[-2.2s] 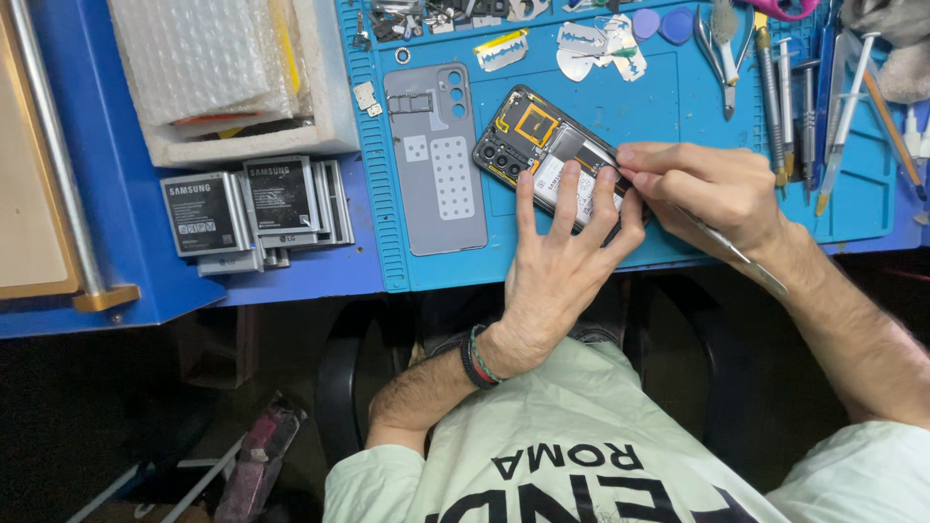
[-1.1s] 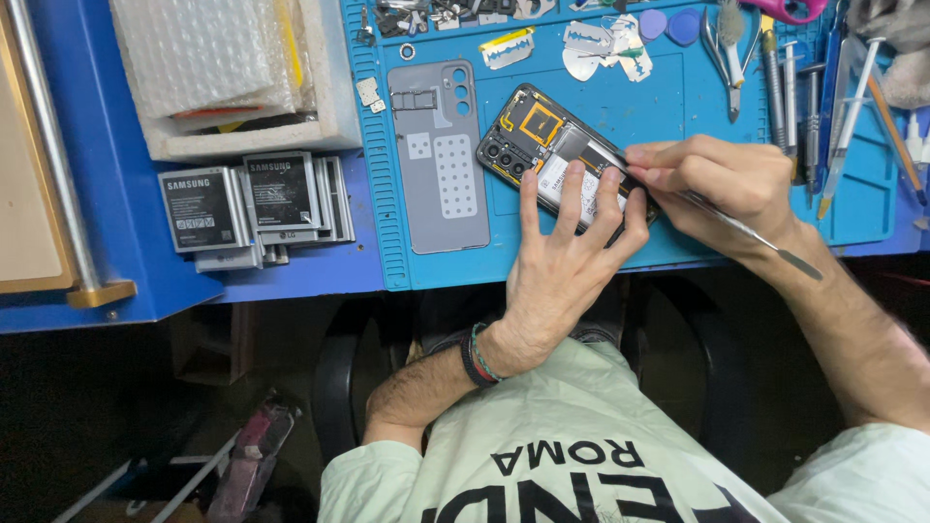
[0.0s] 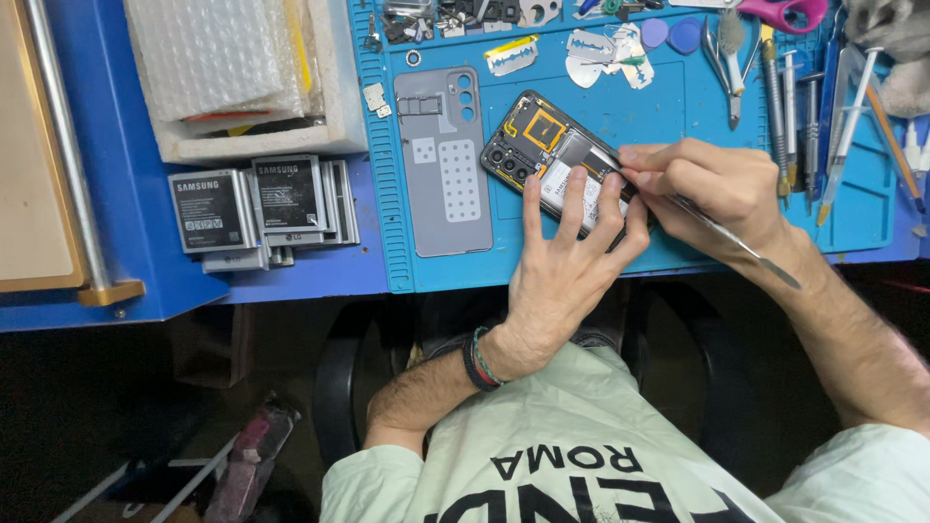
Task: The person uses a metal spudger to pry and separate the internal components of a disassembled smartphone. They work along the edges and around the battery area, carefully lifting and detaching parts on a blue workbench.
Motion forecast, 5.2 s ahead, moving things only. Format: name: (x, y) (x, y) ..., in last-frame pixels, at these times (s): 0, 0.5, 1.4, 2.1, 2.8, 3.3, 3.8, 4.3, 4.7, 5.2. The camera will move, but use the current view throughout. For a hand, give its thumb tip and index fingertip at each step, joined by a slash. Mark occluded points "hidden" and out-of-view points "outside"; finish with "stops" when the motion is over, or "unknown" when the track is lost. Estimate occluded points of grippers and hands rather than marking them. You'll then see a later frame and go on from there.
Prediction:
metal spudger: (709, 222) (692, 212) (688, 208) (721, 213) (705, 209) (709, 213) (705, 214) (686, 205) (684, 209) (686, 201)
right hand: (632, 180)/(650, 191) (613, 163)/(637, 177) (610, 161)/(631, 176) (629, 169)/(636, 171) (626, 168)/(637, 177) (630, 171)/(643, 179) (626, 176)/(643, 182) (610, 158)/(634, 174) (614, 163)/(635, 178) (608, 155)/(630, 168)

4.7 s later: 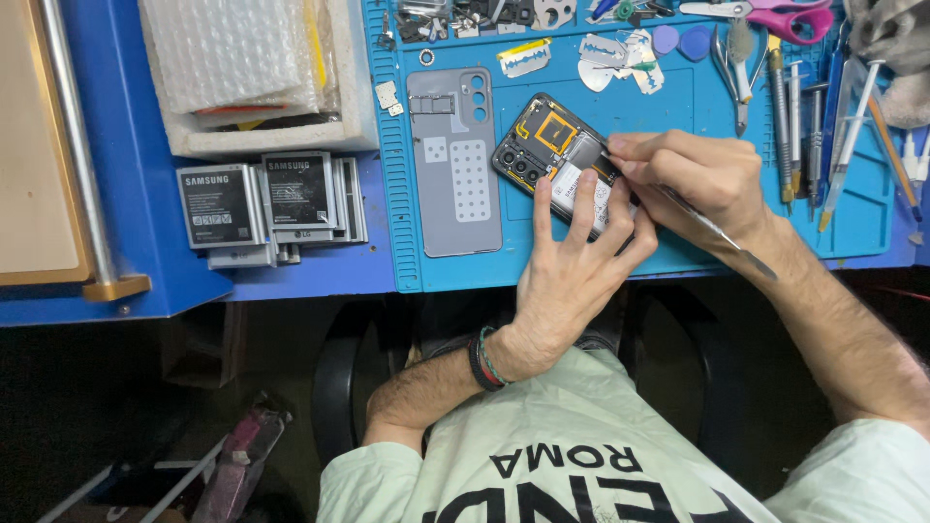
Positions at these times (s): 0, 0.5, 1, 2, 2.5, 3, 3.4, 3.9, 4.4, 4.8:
metal spudger: (693, 212) (696, 205) (710, 216) (688, 205) (688, 133) (626, 108) (593, 149) (645, 123) (773, 71) (792, 160)
right hand: (625, 165)/(645, 181) (619, 158)/(641, 171) (638, 176)/(660, 187) (621, 163)/(637, 170) (670, 109)/(643, 115) (599, 131)/(615, 134) (607, 121)/(622, 124) (635, 124)/(641, 123) (756, 89)/(729, 105) (701, 139)/(716, 136)

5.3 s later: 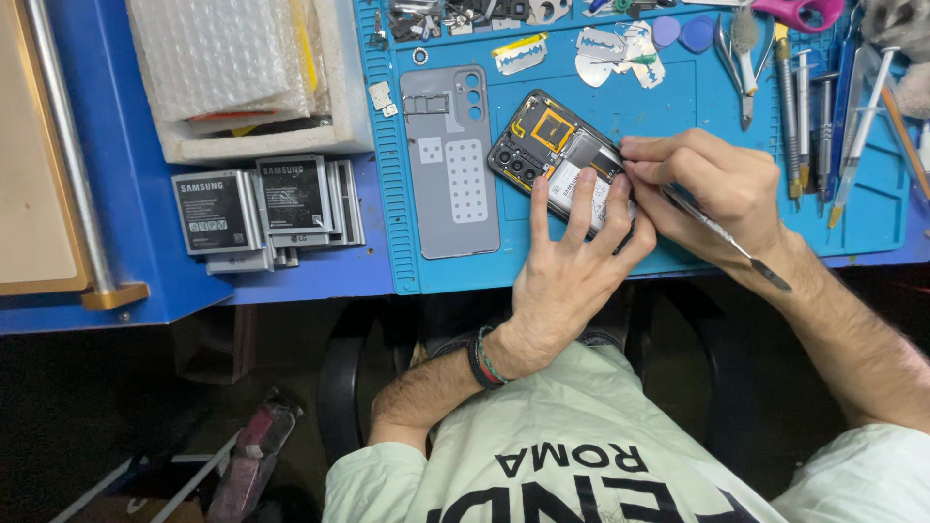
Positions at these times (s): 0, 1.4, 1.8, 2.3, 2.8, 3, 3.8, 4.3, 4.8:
metal spudger: (706, 221) (693, 207) (684, 210) (699, 215) (699, 215) (684, 205) (626, 90) (641, 85) (745, 68)
left hand: (613, 226)/(635, 208) (614, 229)/(636, 214) (613, 232)/(636, 215) (613, 229)/(638, 207) (610, 229)/(639, 206) (611, 229)/(643, 204) (618, 227)/(646, 202) (621, 228)/(648, 202) (619, 229)/(648, 192)
right hand: (624, 173)/(649, 180) (613, 160)/(632, 170) (611, 159)/(627, 170) (620, 170)/(639, 176) (624, 175)/(639, 176) (615, 167)/(625, 164) (590, 142)/(599, 121) (633, 95)/(658, 103) (743, 89)/(720, 109)

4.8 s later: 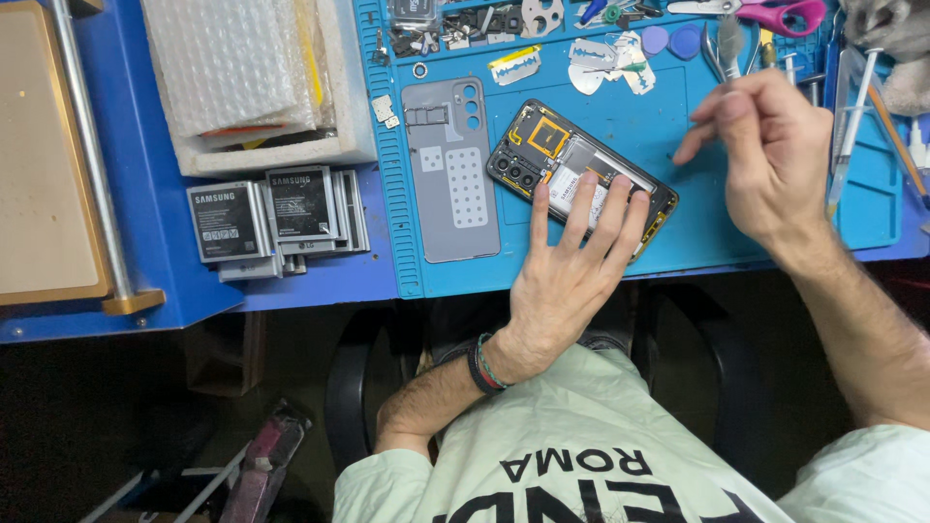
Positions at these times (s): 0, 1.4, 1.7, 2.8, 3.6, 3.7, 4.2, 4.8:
metal spudger: (731, 73) (687, 201) (680, 199) (661, 193) (658, 187) (649, 190) (652, 181) (653, 181)
left hand: (616, 231)/(642, 195) (597, 225)/(622, 192) (595, 226)/(617, 195) (600, 230)/(618, 202) (597, 231)/(616, 204) (597, 228)/(615, 208) (597, 228)/(616, 200) (600, 229)/(618, 201)
right hand: (729, 93)/(709, 113) (619, 157)/(628, 175) (604, 161)/(617, 167) (589, 152)/(606, 159) (583, 148)/(599, 156) (579, 148)/(596, 156) (580, 140)/(596, 152) (580, 143)/(590, 149)

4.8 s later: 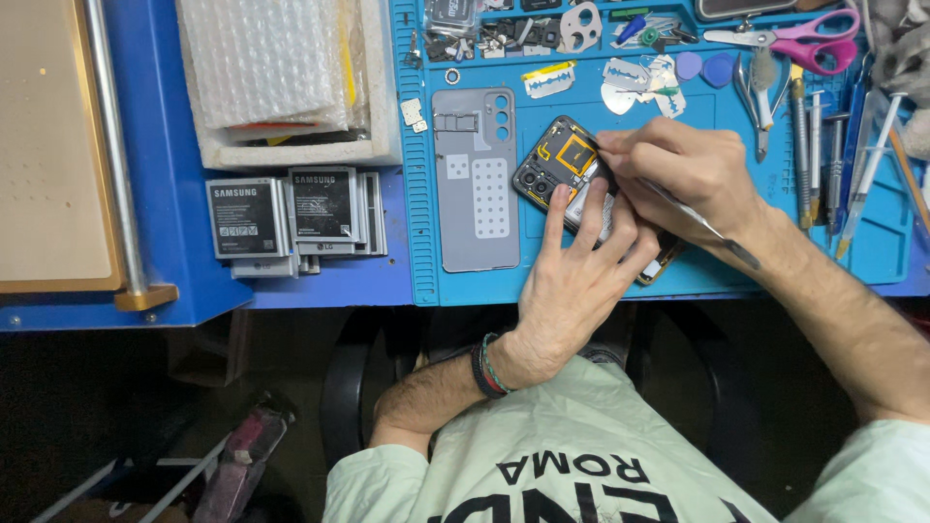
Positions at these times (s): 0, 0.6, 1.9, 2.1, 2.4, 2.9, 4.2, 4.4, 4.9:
metal spudger: (680, 206) (676, 214) (717, 155) (672, 141) (663, 150) (740, 133) (775, 204) (705, 208) (695, 231)
opened smartphone with exposed battery: (599, 199) (600, 198) (611, 203) (612, 203) (609, 203) (613, 207) (624, 216) (618, 216) (616, 216)
left hand: (620, 249)/(641, 222) (618, 248)/(642, 223) (626, 275)/(603, 173) (633, 274)/(588, 152) (628, 277)/(598, 165) (668, 300)/(667, 185) (668, 299)/(638, 191) (653, 320)/(641, 201) (592, 251)/(632, 217)
right hand: (609, 162)/(619, 170) (608, 169)/(620, 172) (671, 158)/(675, 142) (620, 167)/(634, 164) (652, 151)/(652, 135) (672, 143)/(725, 146) (669, 172)/(697, 169) (622, 183)/(638, 180) (616, 192)/(629, 191)

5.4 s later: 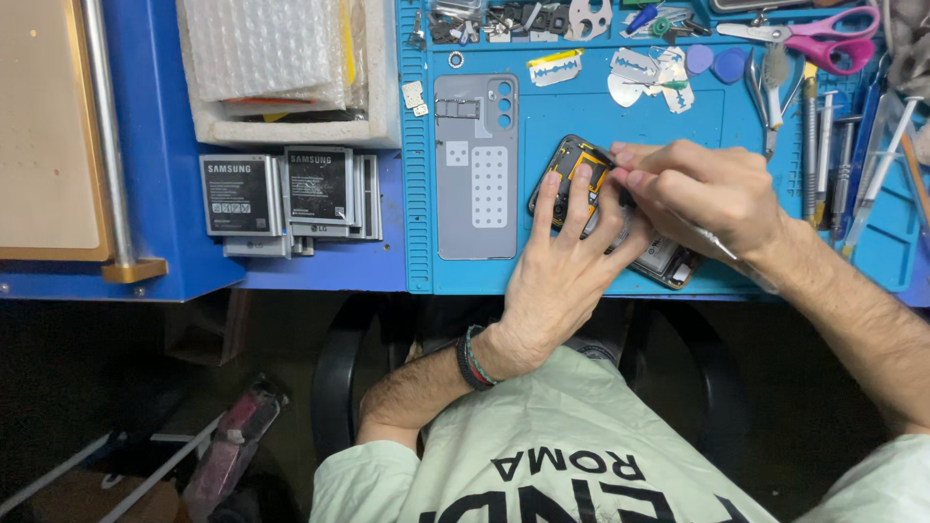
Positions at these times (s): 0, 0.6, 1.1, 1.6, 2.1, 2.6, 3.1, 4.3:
metal spudger: (700, 231) (707, 222) (686, 218) (690, 214) (695, 216) (698, 227) (694, 223) (679, 208)
right hand: (624, 185)/(637, 183) (624, 186)/(636, 186) (615, 183)/(621, 179) (620, 185)/(621, 178) (619, 179)/(629, 182) (619, 183)/(640, 190) (616, 181)/(631, 186) (605, 175)/(622, 178)

